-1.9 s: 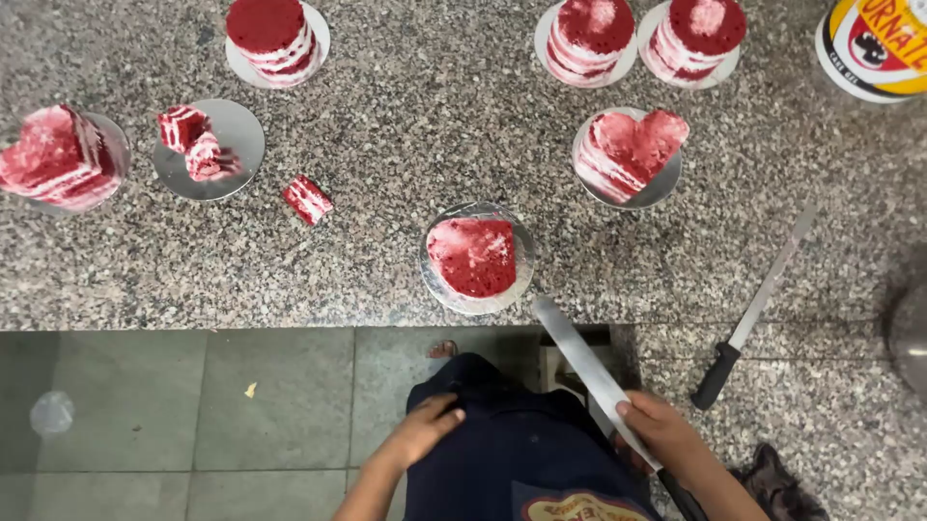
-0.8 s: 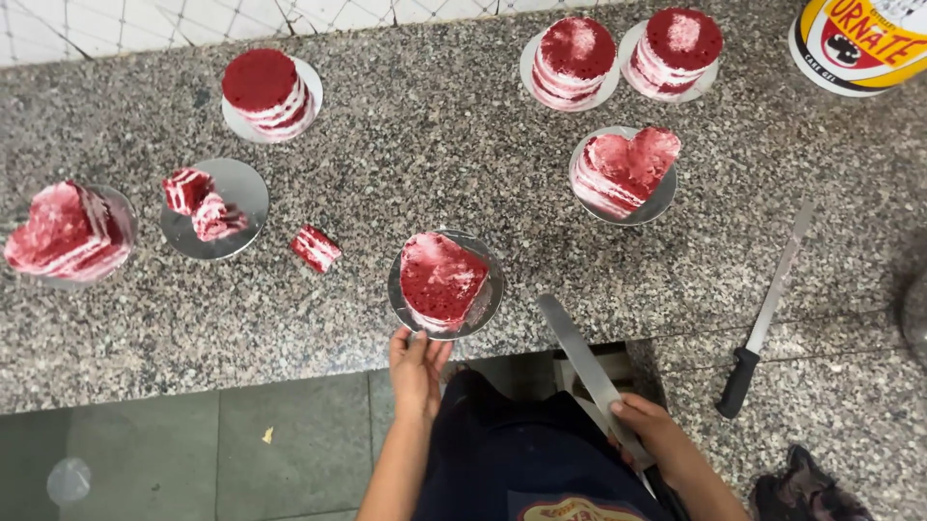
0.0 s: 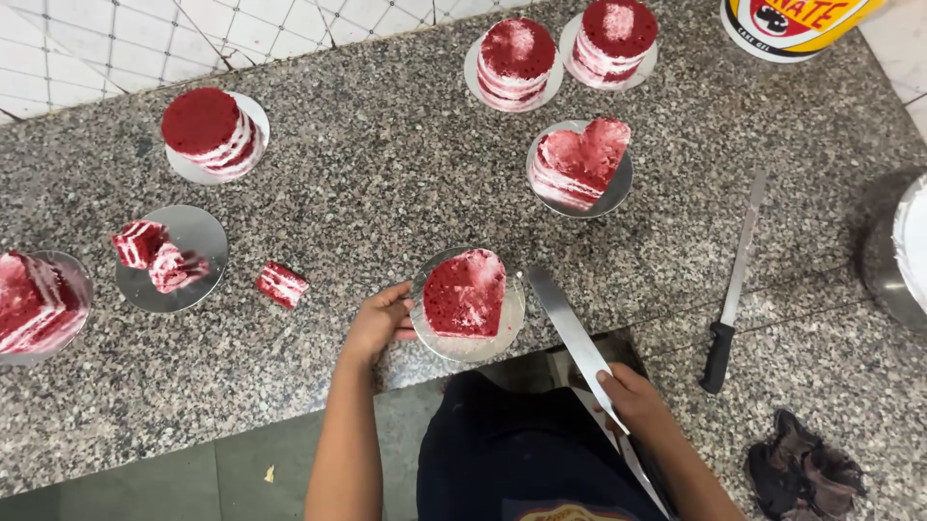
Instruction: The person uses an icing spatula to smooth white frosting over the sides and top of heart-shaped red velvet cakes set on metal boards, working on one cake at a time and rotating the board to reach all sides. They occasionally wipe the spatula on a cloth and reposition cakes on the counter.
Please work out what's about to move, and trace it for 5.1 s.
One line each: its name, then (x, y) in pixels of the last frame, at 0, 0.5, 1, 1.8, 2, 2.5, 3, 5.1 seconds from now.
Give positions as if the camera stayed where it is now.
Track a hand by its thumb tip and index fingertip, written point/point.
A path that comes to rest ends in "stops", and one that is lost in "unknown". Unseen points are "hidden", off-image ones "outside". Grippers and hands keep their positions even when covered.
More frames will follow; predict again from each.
icing spatula with black handle: (591, 365) (578, 360) (572, 403) (519, 325) (519, 336) (549, 377) outside outside
trimmed red velvet cake on metal board: (466, 297) (465, 296) (449, 284) stops
left hand: (409, 302)/(411, 286) (409, 301)/(410, 283) (398, 296)/(398, 277) (374, 318)/(373, 308) (375, 316)/(376, 307) (342, 318)/(349, 312) (432, 294)/(431, 290) unknown
right hand: (602, 375)/(592, 378) (587, 365)/(580, 372) (589, 417)/(582, 424) (546, 364)/(532, 326) (548, 376)/(535, 338) (579, 432)/(573, 384) outside outside

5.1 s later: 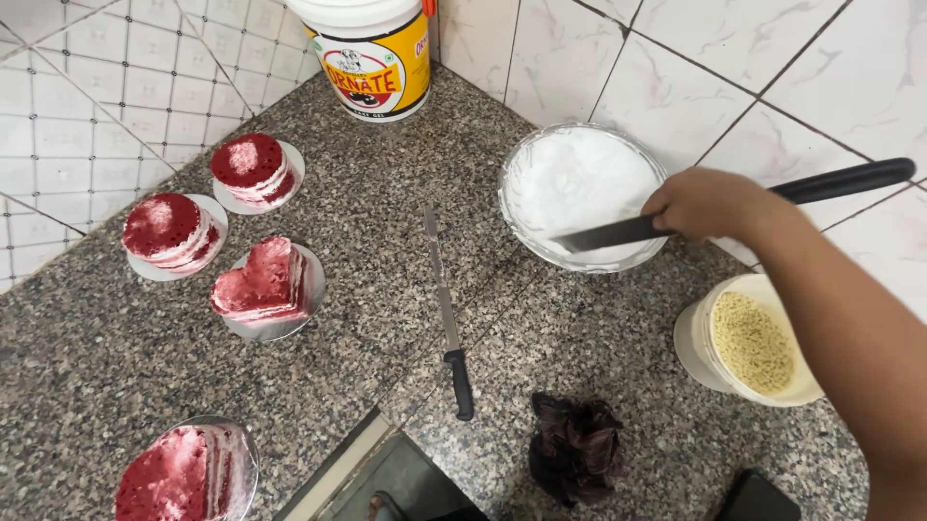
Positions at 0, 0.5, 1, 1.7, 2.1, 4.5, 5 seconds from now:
icing spatula with black handle: (659, 224) (656, 235) (456, 283) outside outside (621, 260) (626, 277)
right hand: (666, 225)/(652, 229) (674, 227)/(660, 227) (470, 285)/(464, 269) outside outside (619, 256)/(615, 255) (627, 272)/(626, 275)

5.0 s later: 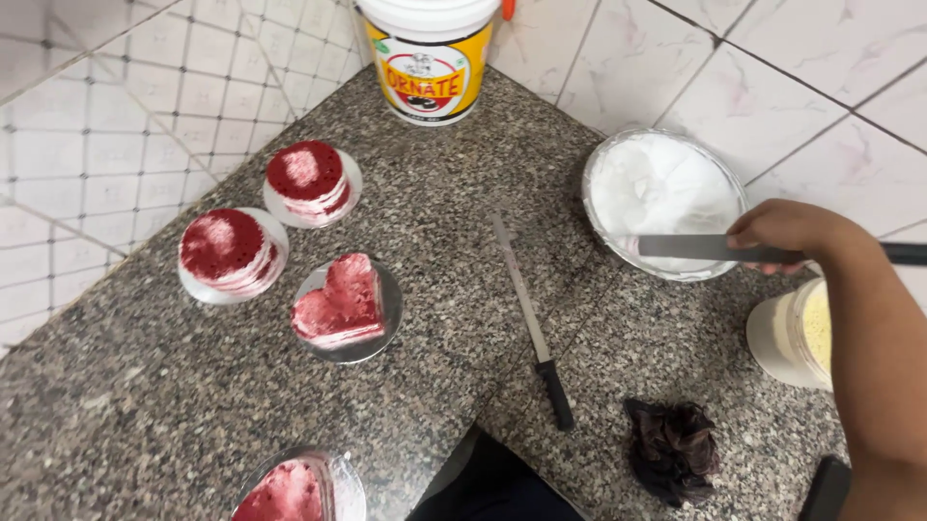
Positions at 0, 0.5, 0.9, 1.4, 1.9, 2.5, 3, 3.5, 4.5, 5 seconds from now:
icing spatula with black handle: (731, 247) (568, 253) (224, 513) outside outside outside outside outside (214, 520) (420, 428)
right hand: (737, 243)/(727, 246) (587, 244)/(583, 238) (267, 481)/(216, 510) outside outside outside outside outside outside/(211, 505) (447, 485)/(437, 445)

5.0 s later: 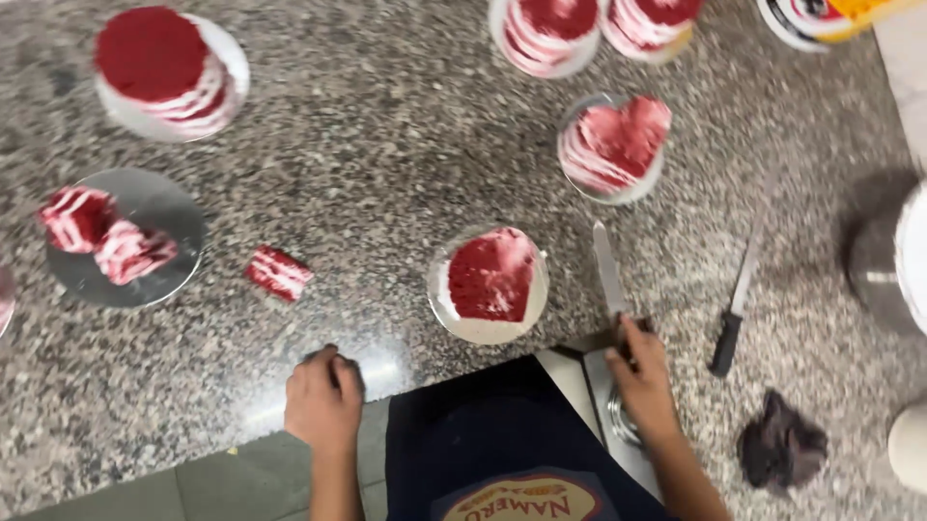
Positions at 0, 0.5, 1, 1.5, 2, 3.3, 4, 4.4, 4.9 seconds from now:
icing spatula with black handle: (614, 297) (599, 371) (651, 408) (658, 352) (450, 216) (469, 290) (555, 303) (618, 289) (634, 294)
small layered red velvet cake offcut: (278, 274) (278, 274) (278, 274) (278, 274) (278, 274) (319, 285) (361, 283) (396, 305) (406, 302)
left hand: (339, 359)/(334, 350) (349, 357)/(345, 349) (350, 359)/(346, 352) (333, 357)/(330, 348) (273, 338)/(257, 318) (347, 291)/(291, 287) (379, 290)/(342, 276) (396, 309)/(393, 292) (413, 304)/(412, 292)
right hand: (610, 356)/(621, 320) (587, 411)/(604, 378) (655, 421)/(640, 408) (678, 382)/(668, 384) (409, 225)/(441, 231) (425, 291)/(457, 291) (509, 300)/(522, 287) (598, 284)/(618, 289) (620, 288)/(643, 307)

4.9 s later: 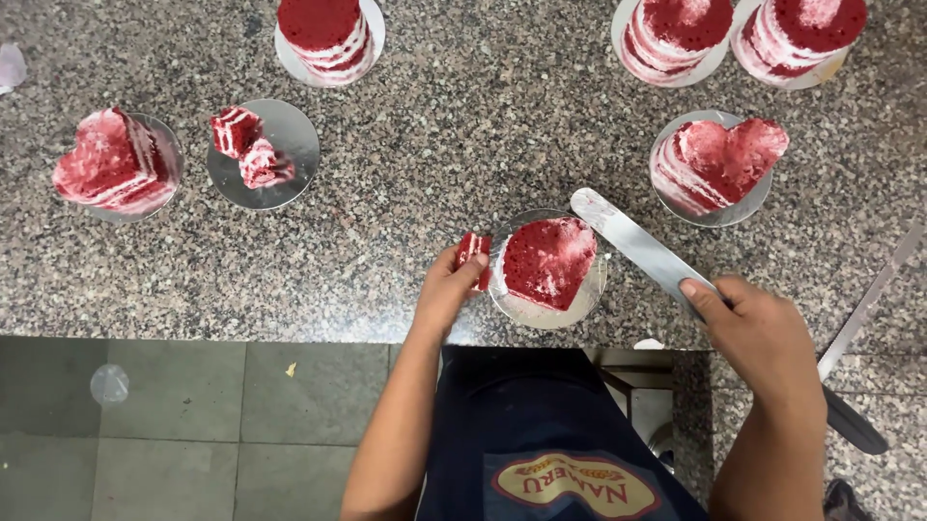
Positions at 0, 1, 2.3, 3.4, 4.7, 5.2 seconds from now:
icing spatula with black handle: (702, 297) (706, 293) (676, 290) (582, 199) (569, 242) (544, 200)
small layered red velvet cake offcut: (474, 255) (491, 248) (500, 245) hidden hidden hidden
left hand: (480, 258)/(481, 250) (492, 255)/(481, 241) (499, 250)/(478, 244) (448, 287)/(416, 261) (448, 286)/(419, 267) (448, 288)/(423, 269)
right hand: (688, 285)/(710, 314) (700, 291)/(719, 317) (664, 284)/(684, 302) (543, 263)/(522, 244) (569, 300)/(565, 282) (527, 272)/(524, 260)

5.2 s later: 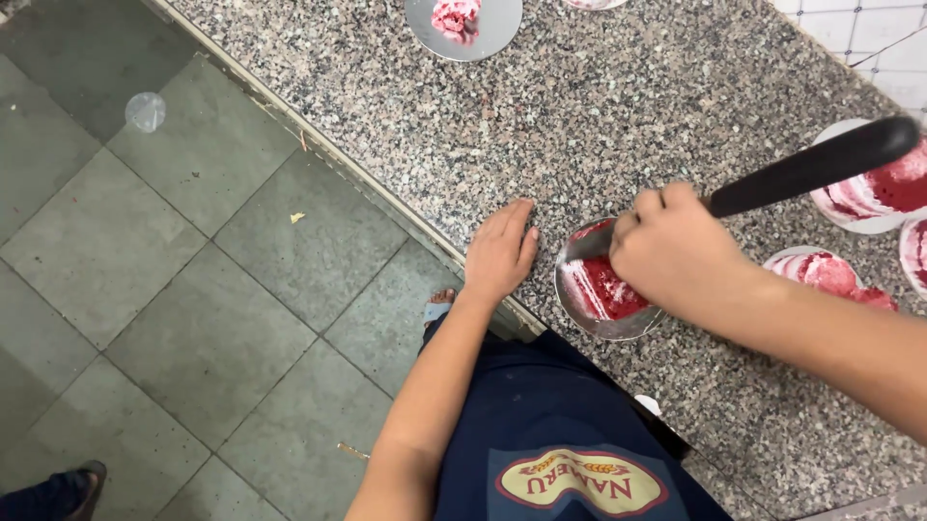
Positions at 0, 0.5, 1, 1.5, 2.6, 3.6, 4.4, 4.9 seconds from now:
icing spatula with black handle: (717, 204) (723, 228) (726, 170) (762, 168) (734, 232) (659, 336) (664, 347) (660, 336)
right hand: (645, 253)/(648, 244) (666, 278)/(654, 254) (651, 232)/(653, 222) (673, 211)/(684, 218) (730, 258)/(725, 236) (648, 363)/(660, 325) (646, 367)/(656, 334) (638, 350)/(653, 318)

